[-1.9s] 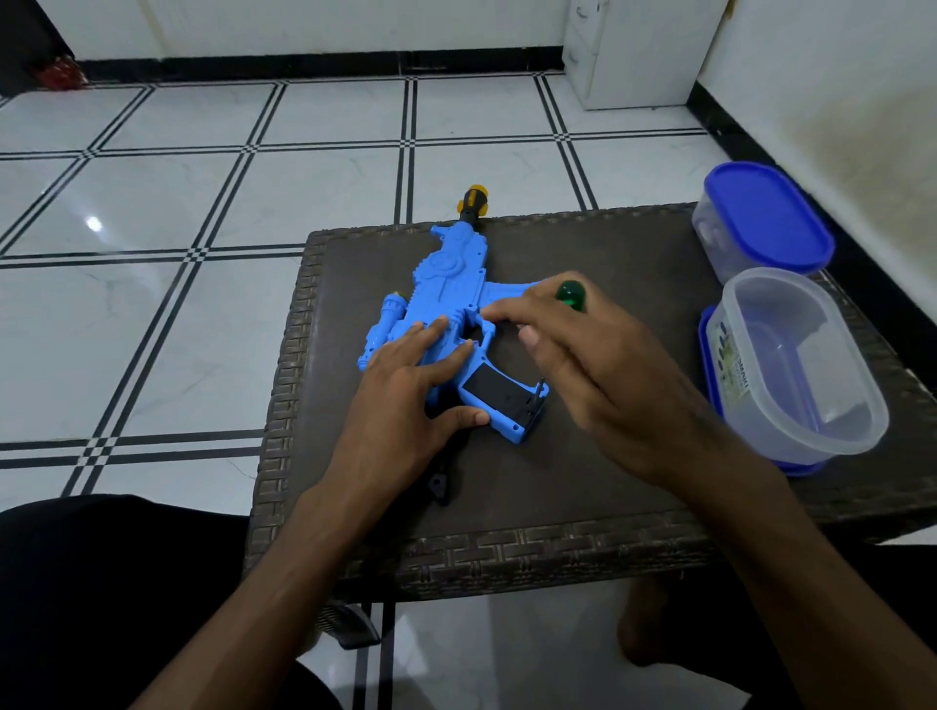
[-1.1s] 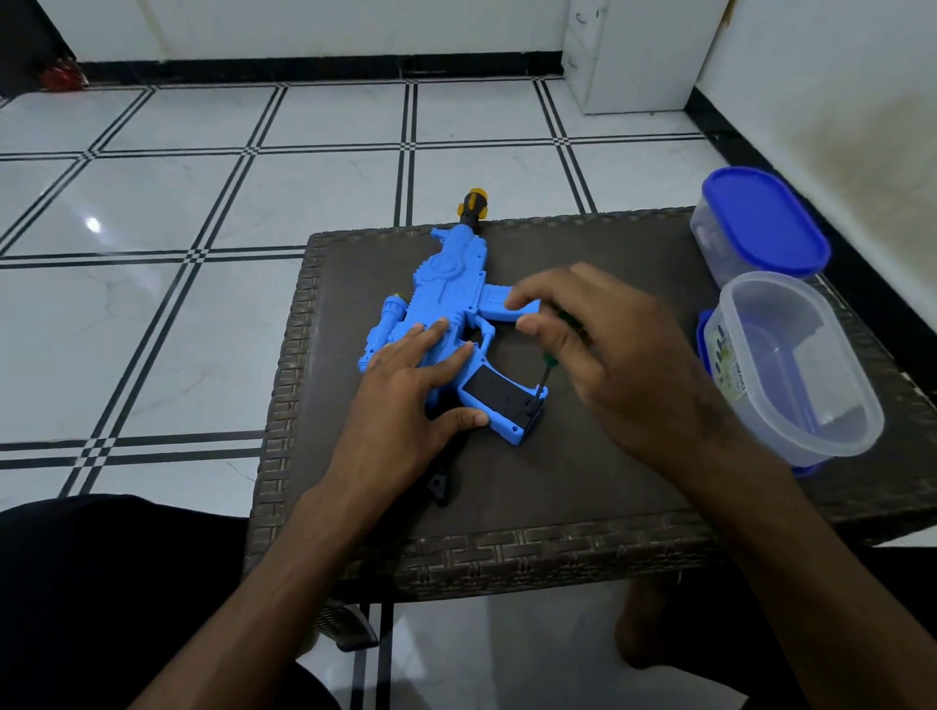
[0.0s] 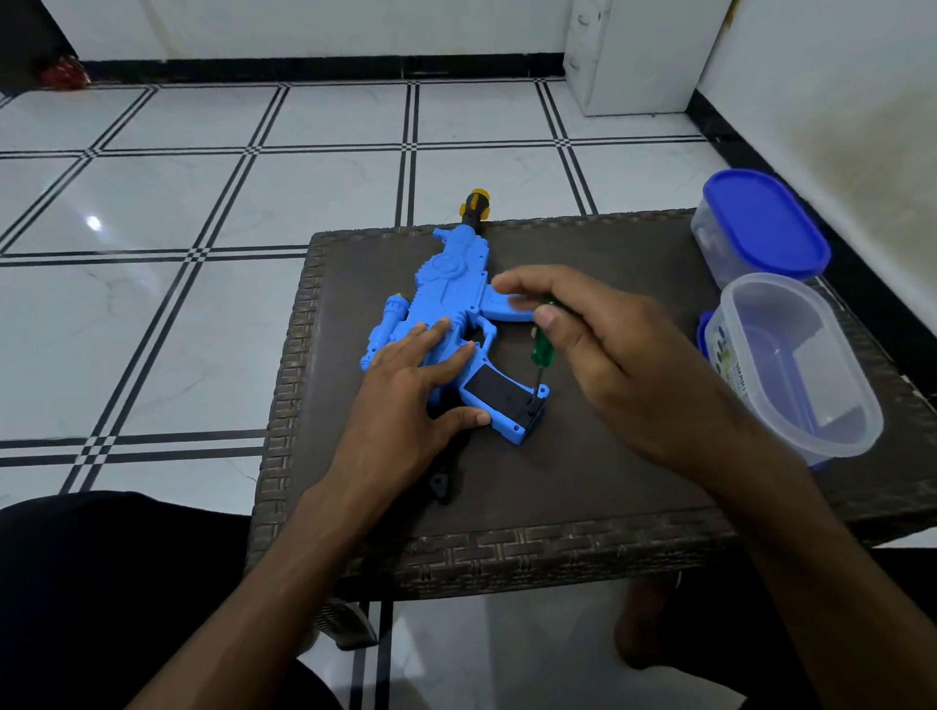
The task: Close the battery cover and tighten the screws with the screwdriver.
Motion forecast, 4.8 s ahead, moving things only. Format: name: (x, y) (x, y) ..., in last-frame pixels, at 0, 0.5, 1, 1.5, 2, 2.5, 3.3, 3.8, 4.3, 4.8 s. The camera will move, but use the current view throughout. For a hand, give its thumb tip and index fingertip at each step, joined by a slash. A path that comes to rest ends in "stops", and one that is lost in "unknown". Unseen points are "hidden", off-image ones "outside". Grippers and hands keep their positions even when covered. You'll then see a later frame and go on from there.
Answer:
green-handled screwdriver: (542, 356) (538, 357) (539, 359) (540, 359) (538, 362) (534, 370) (637, 347) (615, 388) (668, 408) (668, 408)
left hand: (488, 415)/(472, 340) (488, 416)/(472, 339) (488, 415)/(472, 340) (488, 416)/(472, 340) (489, 415)/(471, 339) (489, 416)/(471, 340) (421, 401)/(468, 346) (375, 391)/(441, 346) (482, 349)/(517, 326) (692, 337)/(696, 342)
right hand: (542, 308)/(500, 280) (538, 309)/(502, 281) (536, 316)/(503, 281) (529, 311)/(509, 294) (527, 311)/(502, 288) (537, 325)/(501, 317) (637, 354)/(640, 336) (613, 405)/(601, 381) (694, 254)/(692, 246) (773, 253)/(780, 243)

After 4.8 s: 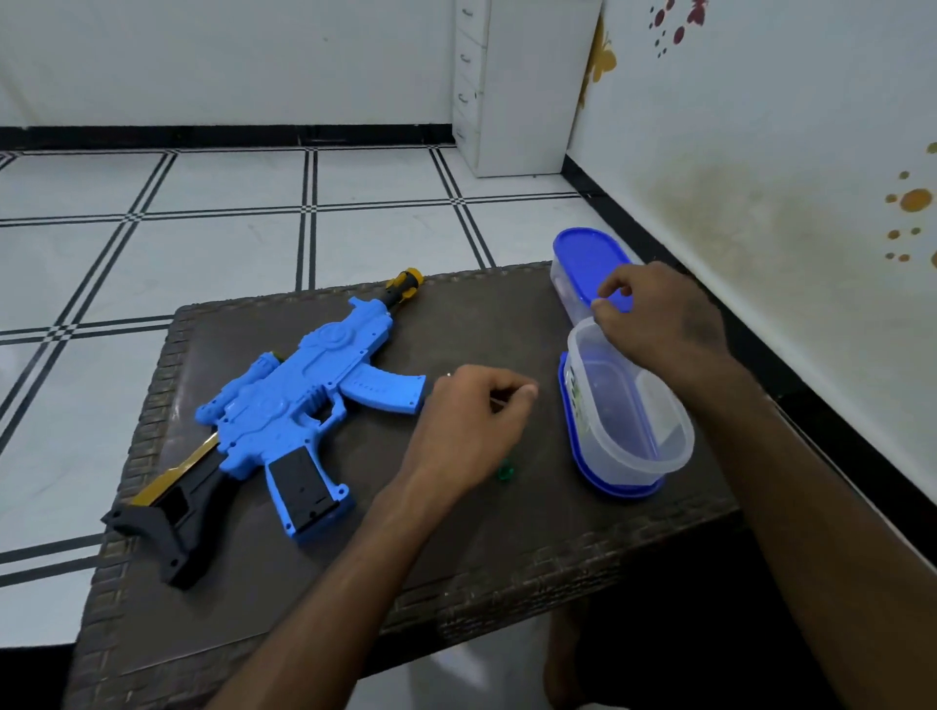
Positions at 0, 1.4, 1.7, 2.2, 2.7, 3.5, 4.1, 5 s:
clear oval plastic box: (627, 410) (567, 409) (592, 421) (597, 448) (584, 440) (579, 437) (584, 439) (594, 431)
blue oval lid: (600, 461) (684, 420) (679, 404) (615, 401) (597, 397) (593, 397) (600, 402) (605, 408)
left hand: (534, 381)/(542, 385) (519, 402)/(524, 398) (550, 410)/(551, 408) (544, 391)/(558, 416) (530, 345)/(533, 354) (538, 355)/(533, 341) (540, 352)/(537, 337) (538, 358)/(539, 348)
right hand: (598, 300)/(605, 290) (648, 398)/(658, 393) (632, 383)/(635, 361) (558, 382)/(577, 326) (543, 404)/(567, 339) (540, 410)/(569, 343) (541, 409)/(575, 347) (588, 340)/(591, 364)

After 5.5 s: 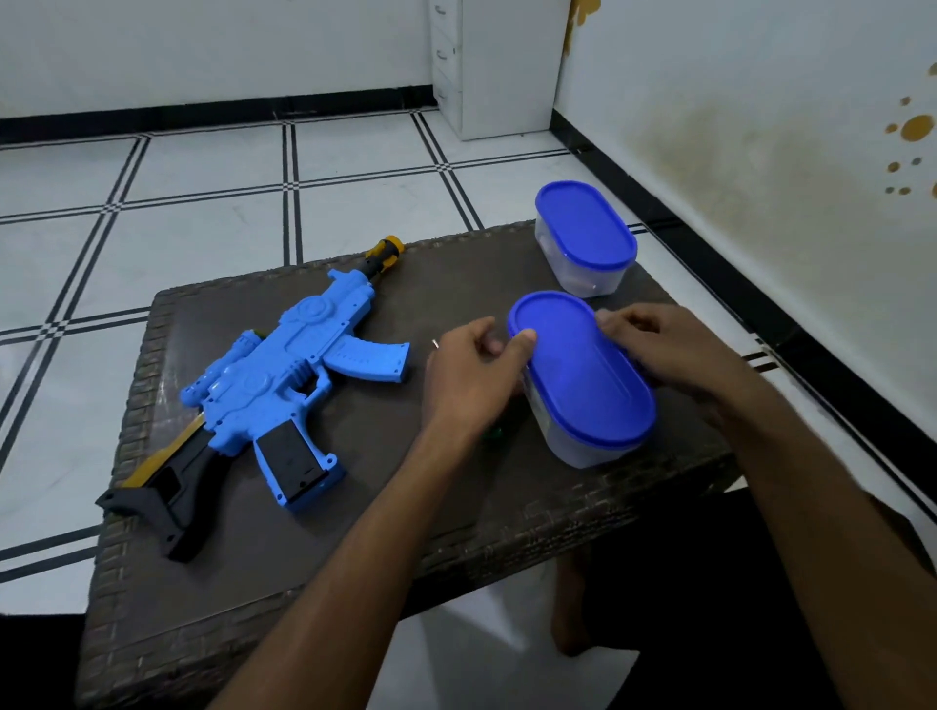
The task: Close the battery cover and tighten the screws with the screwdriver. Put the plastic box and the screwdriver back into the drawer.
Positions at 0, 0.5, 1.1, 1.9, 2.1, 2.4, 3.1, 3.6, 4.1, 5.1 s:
blue toy gun: (271, 375) (271, 375) (271, 375) (271, 375) (277, 364) (272, 374) (318, 367) stops
green-handled screwdriver: (438, 347) (438, 347) (438, 347) (438, 347) (438, 347) (438, 347) (438, 347) (499, 338) (449, 350) (400, 201)
clear oval plastic box: (577, 389) (574, 391) (578, 392) (574, 392) (565, 391) (554, 384) (566, 384) (586, 385) (577, 390) (463, 195)
blue oval lid: (581, 367) (578, 369) (581, 371) (579, 369) (570, 368) (560, 362) (571, 362) (590, 366) (580, 371) (467, 185)
left hand: (530, 330)/(503, 320) (578, 404)/(531, 378) (575, 394)/(538, 390) (462, 352)/(457, 367) (306, 375)/(266, 342) (303, 397)/(230, 362) (441, 387)/(416, 399) (512, 396)/(494, 360) (474, 358)/(476, 378) (457, 185)/(455, 202)
right hand: (594, 312)/(591, 333) (630, 406)/(620, 383) (622, 375)/(619, 369) (593, 355)/(623, 318) (530, 408)/(572, 318) (527, 396)/(559, 323) (536, 398)/(574, 322) (608, 367)/(636, 353) (592, 368)/(641, 391) (571, 222)/(612, 243)

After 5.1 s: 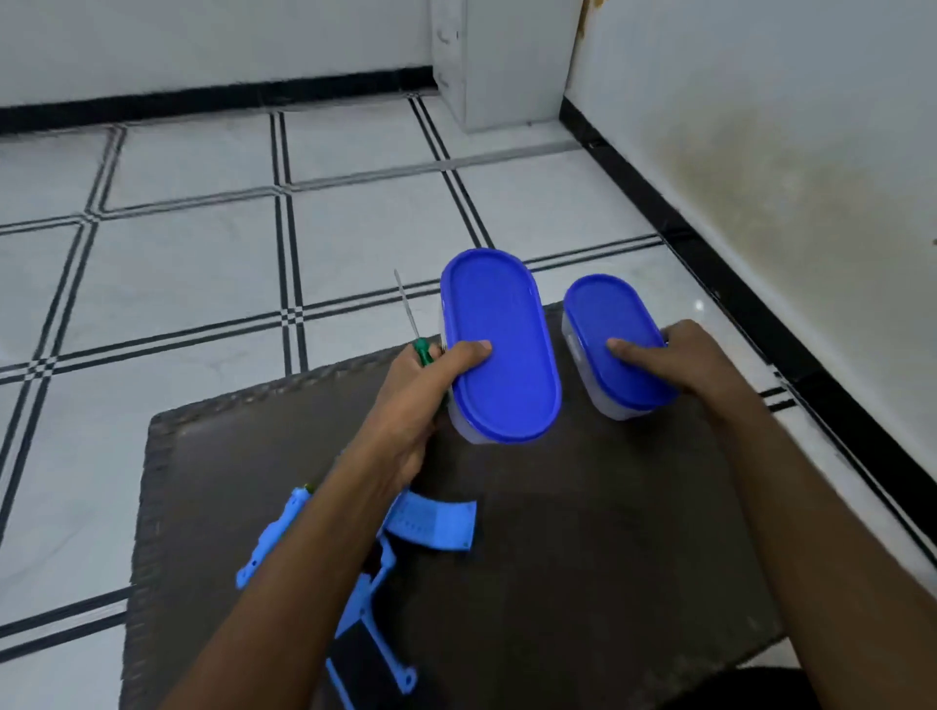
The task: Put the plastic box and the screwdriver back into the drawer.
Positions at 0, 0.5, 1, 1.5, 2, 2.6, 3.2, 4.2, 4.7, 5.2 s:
green-handled screwdriver: (420, 344) outside hidden hidden hidden outside outside outside outside outside
clear oval plastic box: (495, 356) (236, 164) hidden hidden hidden outside outside outside outside outside
blue oval lid: (499, 344) (247, 142) hidden hidden hidden outside outside outside outside outside
clear plastic box with blue lid: (616, 344) (615, 238) hidden hidden hidden outside outside outside outside outside
left hand: (489, 349)/(485, 360) (128, 48)/(110, 125) unknown
right hand: (607, 340)/(650, 358) (615, 174)/(675, 163) unknown

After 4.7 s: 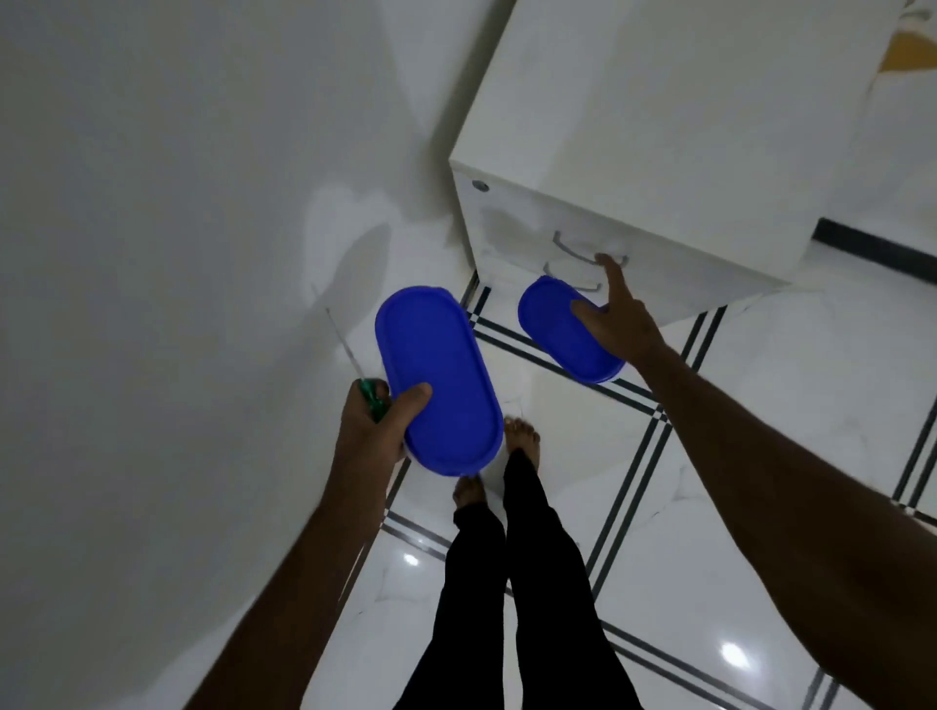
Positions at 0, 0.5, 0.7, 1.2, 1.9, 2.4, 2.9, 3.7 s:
green-handled screwdriver: (366, 386) (361, 394) (332, 441) (312, 445) (503, 290) (509, 282) (486, 291) (529, 229)
clear oval plastic box: (438, 385) (440, 395) (414, 437) (397, 442) (549, 316) (546, 307) (539, 302) (539, 302)
blue oval lid: (439, 381) (442, 391) (417, 432) (400, 438) (552, 314) (548, 305) (539, 300) (539, 300)
clear plastic box with blue lid: (571, 331) (545, 412) (523, 462) (512, 519) (618, 339) stops
white drawer with metal handle: (593, 244) (566, 315) (549, 359) (525, 402) (536, 397) (536, 397) (536, 397) (562, 321)
left hand: (426, 390)/(408, 387) (424, 402)/(404, 400) (394, 448)/(377, 445) (375, 453)/(359, 448) (552, 315)/(527, 303) (540, 300)/(516, 294) (487, 308)/(473, 302) (507, 359)/(507, 345)
right hand: (574, 301)/(601, 256) (545, 384)/(560, 352) (524, 430)/(538, 400) (523, 480)/(537, 438) (647, 337)/(659, 314) (620, 368)/(624, 340) (516, 474)/(518, 458) (566, 379)/(577, 366)

